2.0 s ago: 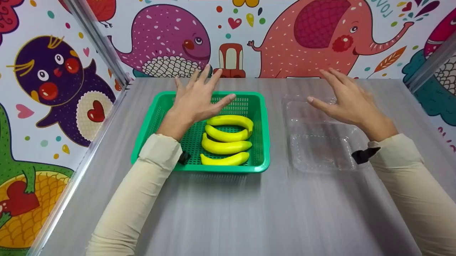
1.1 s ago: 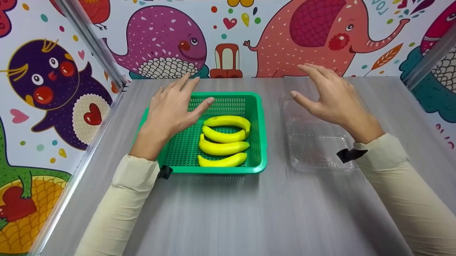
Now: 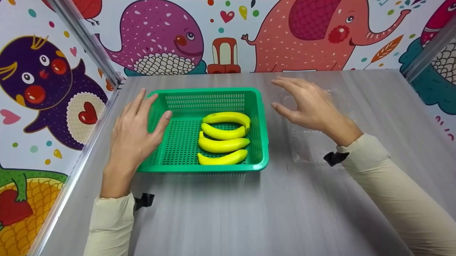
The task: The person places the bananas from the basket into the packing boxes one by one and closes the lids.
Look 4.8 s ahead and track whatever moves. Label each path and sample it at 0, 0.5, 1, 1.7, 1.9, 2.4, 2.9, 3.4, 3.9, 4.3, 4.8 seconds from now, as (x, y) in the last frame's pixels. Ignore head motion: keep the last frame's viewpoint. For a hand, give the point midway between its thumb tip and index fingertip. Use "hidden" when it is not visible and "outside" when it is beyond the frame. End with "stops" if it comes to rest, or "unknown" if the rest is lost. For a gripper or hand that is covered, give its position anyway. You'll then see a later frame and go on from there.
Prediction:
yellow banana: (228, 117) (228, 117) (228, 117) (228, 117) (228, 117) (228, 117) (226, 116) (226, 117) (226, 115) (224, 109) (223, 106)
left hand: (164, 107) (149, 114) (141, 121) (141, 130) stops
right hand: (273, 98) (259, 108) (245, 112) (234, 116) (231, 118) (225, 120) (232, 121) (234, 122) (235, 120) (230, 114) (232, 111)

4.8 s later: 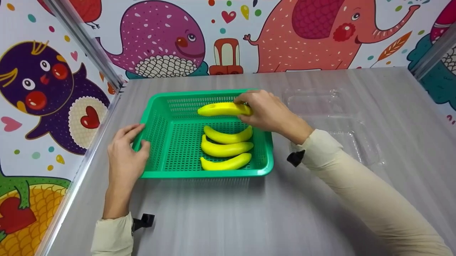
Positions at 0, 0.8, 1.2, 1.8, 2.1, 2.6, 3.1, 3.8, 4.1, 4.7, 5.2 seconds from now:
yellow banana: (226, 109) (242, 106) (254, 103) (278, 108) (294, 109) (318, 117) (328, 124) (329, 129) stops
right hand: (235, 114) (252, 112) (264, 108) (286, 115) (301, 117) (326, 124) (336, 131) (336, 137) (336, 137) (333, 139) (324, 136)

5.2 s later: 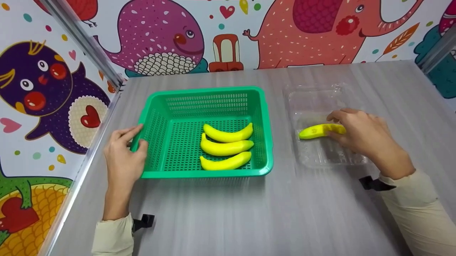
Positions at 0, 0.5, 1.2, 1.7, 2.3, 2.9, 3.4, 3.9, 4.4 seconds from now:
right hand: (327, 133) (305, 131) (267, 121) (249, 121) (235, 128) (226, 137) (230, 139) (233, 137) (230, 135)

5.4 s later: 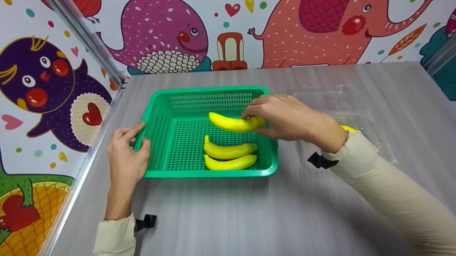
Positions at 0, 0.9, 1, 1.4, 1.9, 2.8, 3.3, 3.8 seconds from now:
yellow banana: (237, 124) (277, 127) (283, 130) (306, 135) (320, 138) (330, 142) (330, 145) (330, 148)
right hand: (250, 131) (290, 136) (295, 138) (315, 143) (329, 146) (341, 150) (340, 154) (338, 158)

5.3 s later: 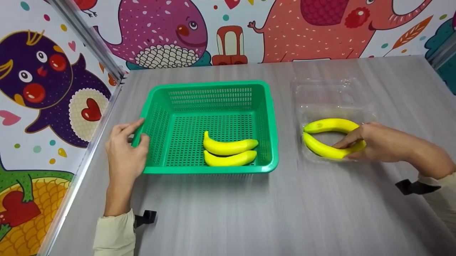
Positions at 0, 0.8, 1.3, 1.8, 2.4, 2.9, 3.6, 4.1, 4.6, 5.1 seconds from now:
right hand: (338, 160) (332, 151) (317, 133) (294, 127) (272, 130) (249, 137) (228, 146) (221, 148) (223, 152) (224, 151)

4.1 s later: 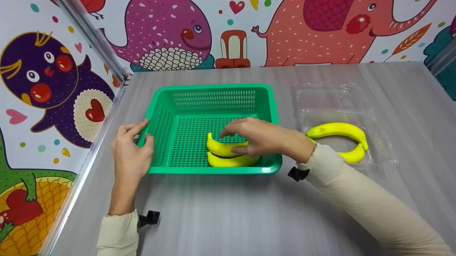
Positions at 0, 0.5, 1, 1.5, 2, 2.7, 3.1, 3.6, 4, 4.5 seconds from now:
yellow banana: (230, 150) (230, 150) (230, 150) (229, 150) (226, 149) (231, 141) (232, 138) (238, 137) (254, 136) (275, 135)
right hand: (225, 149) (226, 153) (227, 153) (228, 152) (230, 152) (236, 145) (238, 143) (245, 144) (260, 144) (281, 142)

